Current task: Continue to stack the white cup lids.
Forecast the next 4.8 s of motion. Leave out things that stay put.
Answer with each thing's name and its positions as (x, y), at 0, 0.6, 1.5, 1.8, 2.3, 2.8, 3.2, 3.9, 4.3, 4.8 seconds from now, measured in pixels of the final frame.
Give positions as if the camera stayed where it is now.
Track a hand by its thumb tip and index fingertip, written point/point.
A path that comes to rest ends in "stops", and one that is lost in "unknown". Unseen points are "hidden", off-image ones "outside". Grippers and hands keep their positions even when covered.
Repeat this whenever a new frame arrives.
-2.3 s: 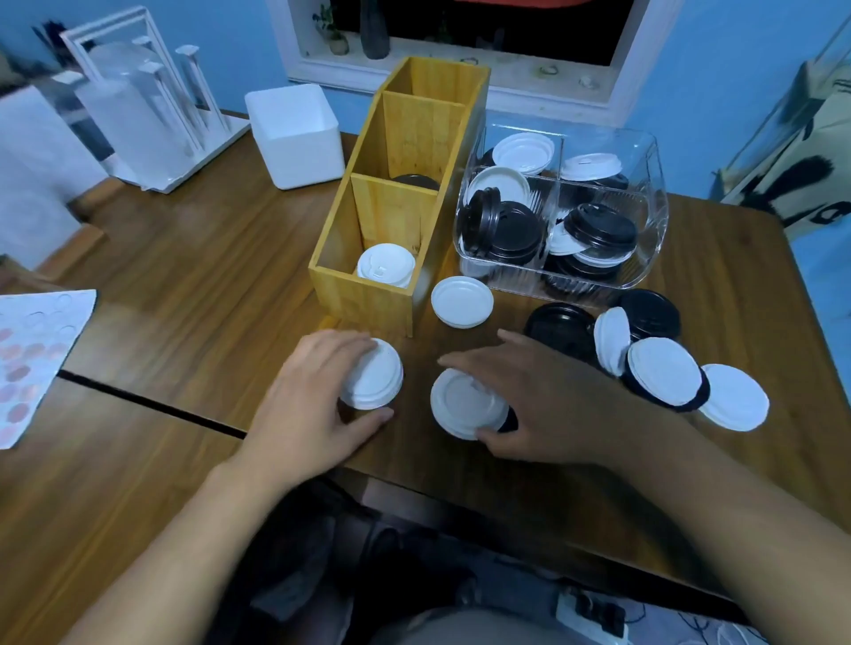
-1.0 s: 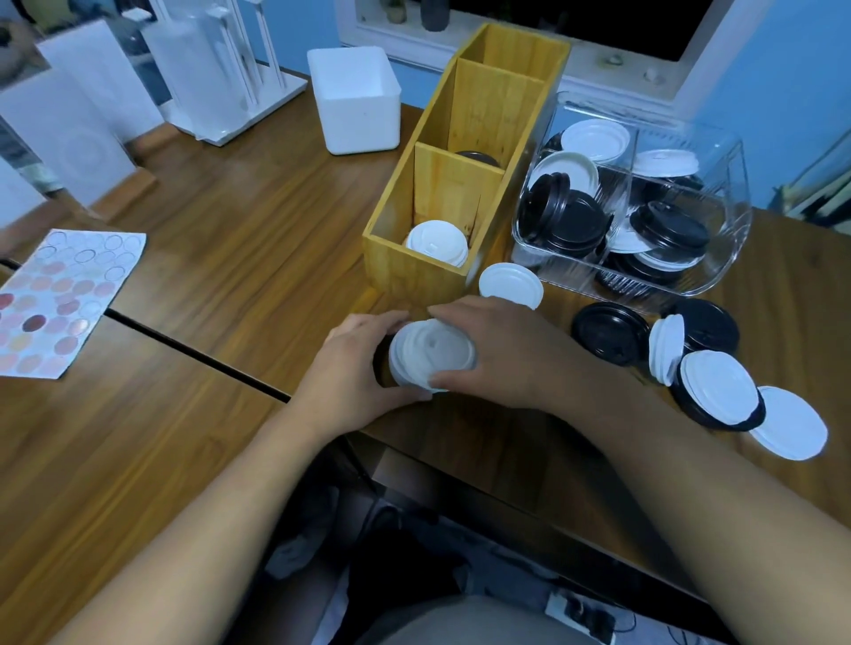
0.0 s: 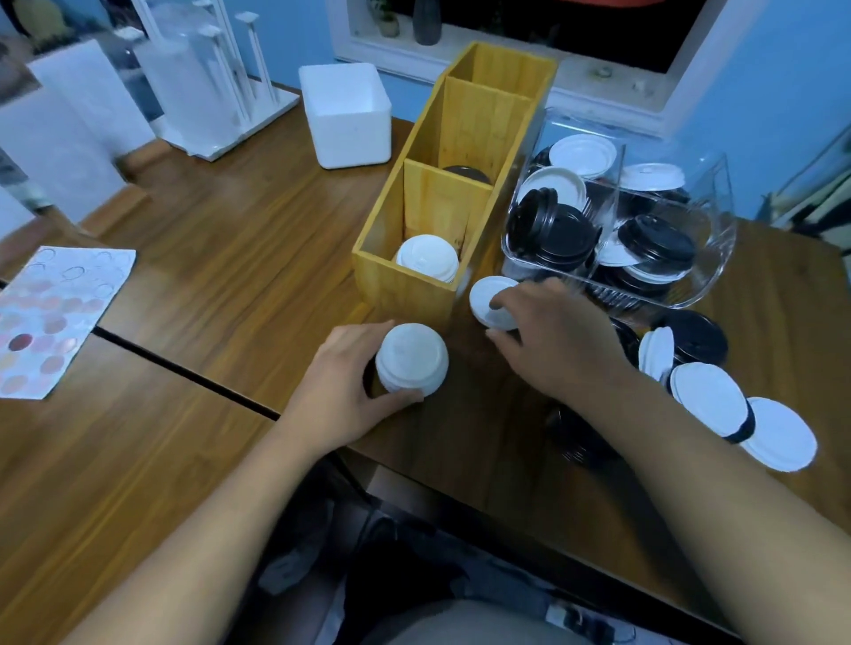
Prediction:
stack of white cup lids: (411, 363) (411, 361) (411, 360) (400, 363) (400, 365) (405, 361) (459, 362) (480, 378) (495, 396) (507, 400)
white cup lid: (493, 302) (490, 369) (486, 379) (431, 356) (407, 357) (406, 354) (456, 355) (475, 372) (488, 391) (500, 395)
white cup lid: (656, 354) (656, 354) (656, 354) (656, 354) (656, 354) (656, 354) (656, 354) (700, 416) (682, 497) (631, 462)
left hand: (425, 392)/(402, 326) (421, 391)/(399, 326) (422, 391)/(399, 326) (425, 391)/(405, 327) (419, 396)/(389, 314) (425, 388)/(411, 329) (472, 396)/(448, 332) (491, 415)/(474, 345) (502, 437)/(490, 363) (516, 443)/(499, 368)
right hand: (486, 325)/(495, 298) (496, 327)/(488, 325) (471, 408)/(471, 336) (414, 385)/(420, 305) (388, 379)/(390, 306) (397, 376)/(404, 302) (641, 400)/(638, 377) (750, 423)/(729, 411) (731, 489)/(726, 469) (610, 500)/(630, 419)

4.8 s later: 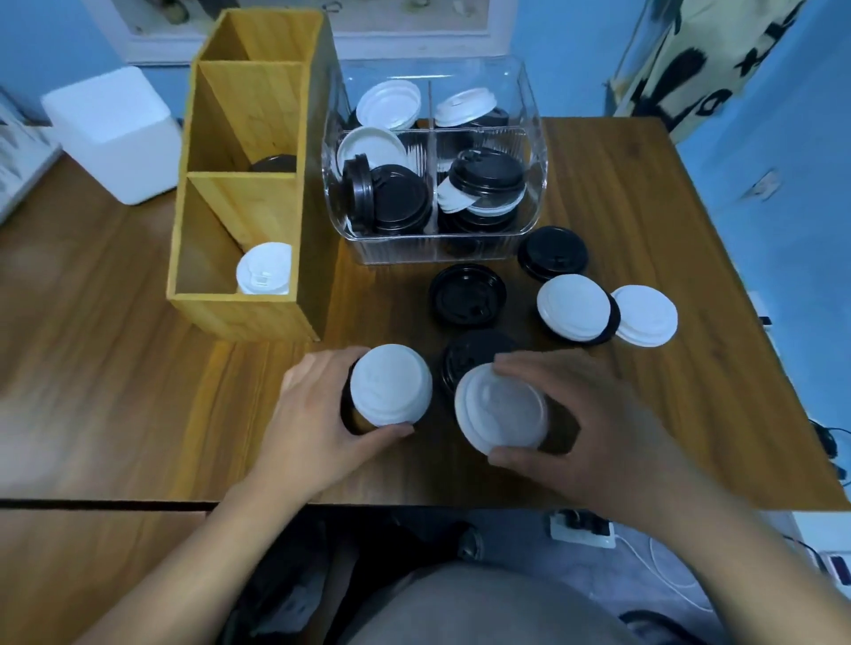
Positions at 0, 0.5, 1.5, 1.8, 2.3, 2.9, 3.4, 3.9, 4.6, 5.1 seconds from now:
stack of white cup lids: (391, 387) (380, 391) (371, 373) (371, 373) (373, 372) (365, 377) (367, 378) (372, 372) (361, 362) (362, 361)
white cup lid: (501, 410) (381, 383) (369, 366) (370, 365) (372, 364) hidden hidden hidden hidden hidden
white cup lid: (573, 306) (573, 306) (566, 301) (565, 350) (572, 425) (396, 358) (369, 370) (370, 362) (360, 354) (359, 353)
black cup lid: (467, 295) (467, 295) (467, 295) (467, 295) (467, 295) (467, 295) (467, 295) (467, 295) (564, 341) (587, 436)
left hand: (411, 427)/(376, 357) (407, 426)/(374, 358) (388, 402)/(355, 337) (388, 401)/(353, 337) (390, 401)/(355, 337) (394, 402)/(359, 342) (397, 410)/(354, 343) (395, 399)/(361, 339) (381, 394)/(318, 322) (495, 428)/(465, 351)
right hand: (491, 456)/(492, 367) (365, 420)/(360, 342) (543, 319)/(583, 275) (561, 396)/(572, 304) (549, 462)/(568, 375) (378, 400)/(368, 309) (352, 391)/(336, 325) (374, 344)/(356, 307) (599, 311)/(568, 311) (616, 376)/(607, 359)

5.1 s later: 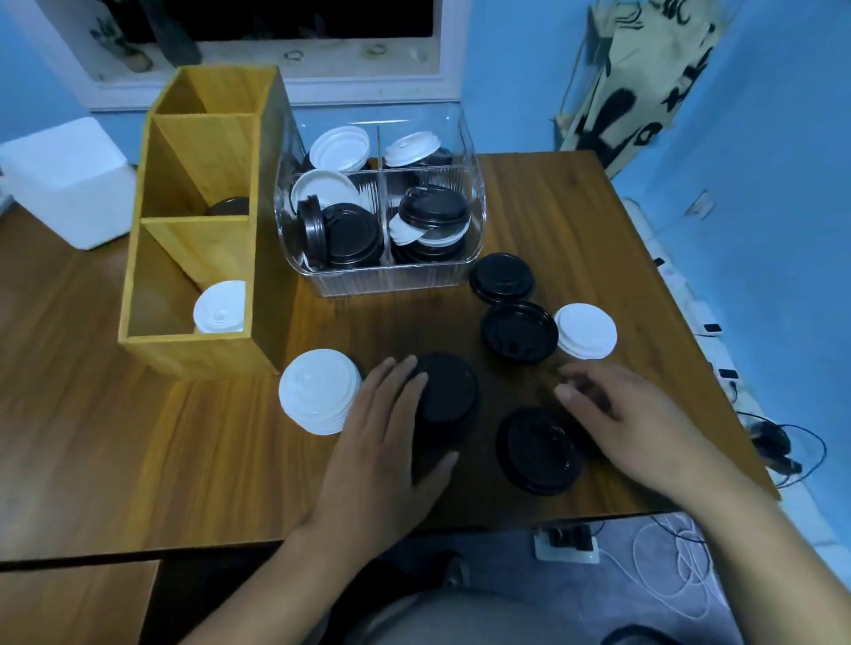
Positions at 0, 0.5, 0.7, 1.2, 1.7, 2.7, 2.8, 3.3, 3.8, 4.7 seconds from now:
black cup lid: (539, 450) (528, 445) (516, 417) (439, 390) (443, 386) (443, 385) (443, 386) hidden hidden hidden
black cup lid: (519, 332) (519, 332) (519, 332) (519, 332) (519, 332) (548, 411) (545, 412) (458, 372) (440, 390) (445, 389)
black cup lid: hidden hidden hidden hidden hidden hidden hidden hidden (551, 382) (540, 404)
left hand: (452, 447)/(419, 375) (454, 435)/(406, 358) (450, 433)/(399, 356) (455, 437)/(398, 352) (461, 430)/(411, 357) (462, 435)/(416, 362) (461, 436)/(416, 362) (465, 432)/(412, 357) (460, 431)/(407, 352) (466, 433)/(416, 361)
right hand: (559, 390)/(553, 374) (515, 489)/(517, 401) (505, 464)/(506, 377) (423, 418)/(408, 356) (481, 372)/(472, 341) (537, 419)/(537, 370) (527, 445)/(543, 380) (442, 410)/(442, 328) (423, 414)/(419, 346) (531, 436)/(537, 374)

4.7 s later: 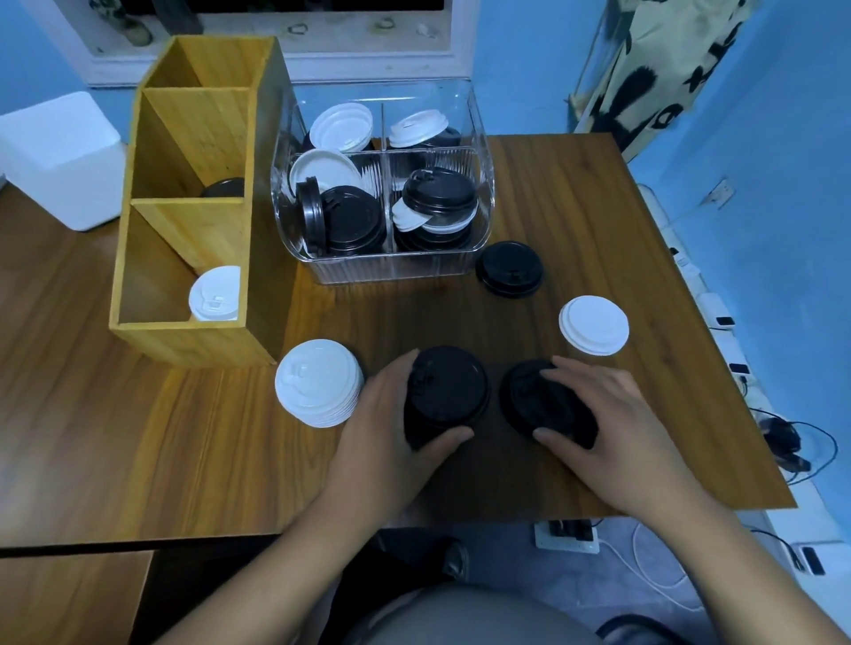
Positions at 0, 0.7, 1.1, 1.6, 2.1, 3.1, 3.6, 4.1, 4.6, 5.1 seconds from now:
white cup lid: (594, 324) (594, 324) (594, 324) (594, 324) (594, 324) (594, 324) (594, 324) (594, 324) (591, 327) (613, 395)
stack of black cup lids: (447, 394) (435, 402) (431, 395) (444, 393) (443, 391) (441, 390) (429, 393) (430, 390) (457, 377) (560, 272)
black cup lid: (545, 402) (459, 373) (432, 382) (446, 381) (446, 381) (442, 379) hidden hidden hidden hidden
black cup lid: (509, 269) (509, 269) (509, 269) (509, 269) (500, 280) (501, 314) (435, 376) (431, 377) (459, 364) (558, 261)
left hand: (467, 430)/(417, 353) (468, 430)/(406, 344) (459, 437)/(399, 343) (472, 430)/(417, 347) (470, 429)/(415, 347) (470, 430)/(417, 351) (466, 430)/(412, 353) (463, 431)/(409, 350) (481, 412)/(428, 341) (588, 302)/(524, 255)
right hand: (536, 434)/(543, 370) (430, 412)/(459, 325) (407, 417)/(435, 340) (461, 327)/(468, 305) (515, 304)/(488, 259) (474, 343)/(497, 278) (409, 415)/(431, 327) (406, 408)/(431, 333) (587, 366)/(578, 305) (601, 419)/(604, 359)

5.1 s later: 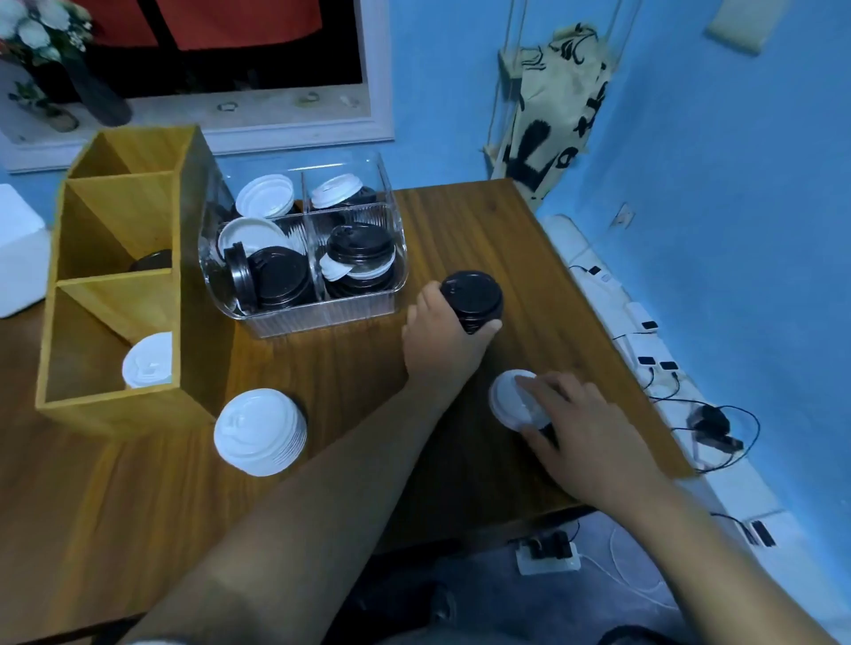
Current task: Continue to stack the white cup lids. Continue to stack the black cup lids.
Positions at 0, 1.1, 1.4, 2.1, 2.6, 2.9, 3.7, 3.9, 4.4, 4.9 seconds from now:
stack of white cup lids: (259, 432) (404, 392) (420, 384) (420, 389) (422, 325) (454, 307) (413, 301) stops
white cup lid: (519, 399) (502, 407) (462, 373) (419, 374) (418, 311) (454, 292) hidden hidden hidden hidden
stack of black cup lids: (471, 301) (472, 298) (472, 298) (472, 298) (472, 298) (508, 301) (516, 296) stops
short stack of black cup lids: (279, 277) (279, 277) (279, 277) (279, 277) (279, 277) (279, 277) (279, 277) (274, 272) (284, 329) (295, 394)
short stack of black cup lids: (360, 246) (360, 246) (360, 246) (360, 246) (360, 246) (360, 246) (360, 246) (351, 243) (357, 246) (389, 333)
left hand: (501, 323)/(443, 289) (422, 430)/(387, 365) (450, 420)/(410, 358) (448, 414)/(405, 350) (435, 356)/(398, 310) (468, 338)/(432, 293) (280, 309)/(253, 257) (267, 288)/(240, 231) (265, 283)/(238, 218) (302, 415)/(311, 324)
right hand: (523, 424)/(519, 371) (500, 430)/(498, 374) (463, 395)/(467, 340) (412, 397)/(410, 345) (467, 330)/(465, 274) (497, 332)/(506, 274) (367, 293)/(356, 270) (330, 248)/(331, 214) (330, 254)/(341, 218) (344, 356)/(363, 299)

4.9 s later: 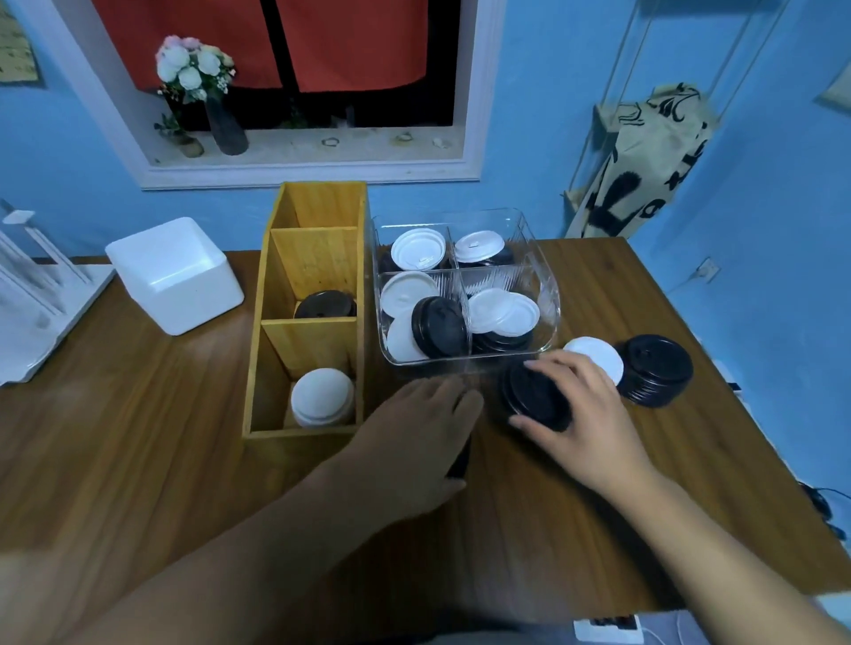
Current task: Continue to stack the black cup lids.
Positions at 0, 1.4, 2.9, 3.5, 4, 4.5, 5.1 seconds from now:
short stack of black cup lids: (459, 450) (489, 456) (486, 454) (486, 452) (480, 452) (483, 454) (488, 450)
short stack of black cup lids: (536, 395) (549, 442) (490, 446) (492, 445) hidden hidden hidden
few nested black cup lids: (440, 327) (440, 327) (440, 327) (479, 370) (490, 442) (484, 444) (484, 437)
left hand: (476, 474)/(489, 388) (503, 493)/(483, 407) (484, 478)/(473, 406) (483, 478)/(474, 406) (481, 479)/(464, 392) (482, 482)/(463, 390) (486, 474)/(471, 398)
right hand: (512, 419)/(528, 365) (536, 459)/(555, 416) (447, 366)/(453, 327) (471, 408)/(489, 329) (480, 484)/(471, 409) (476, 478)/(462, 414) (482, 409)/(488, 360)

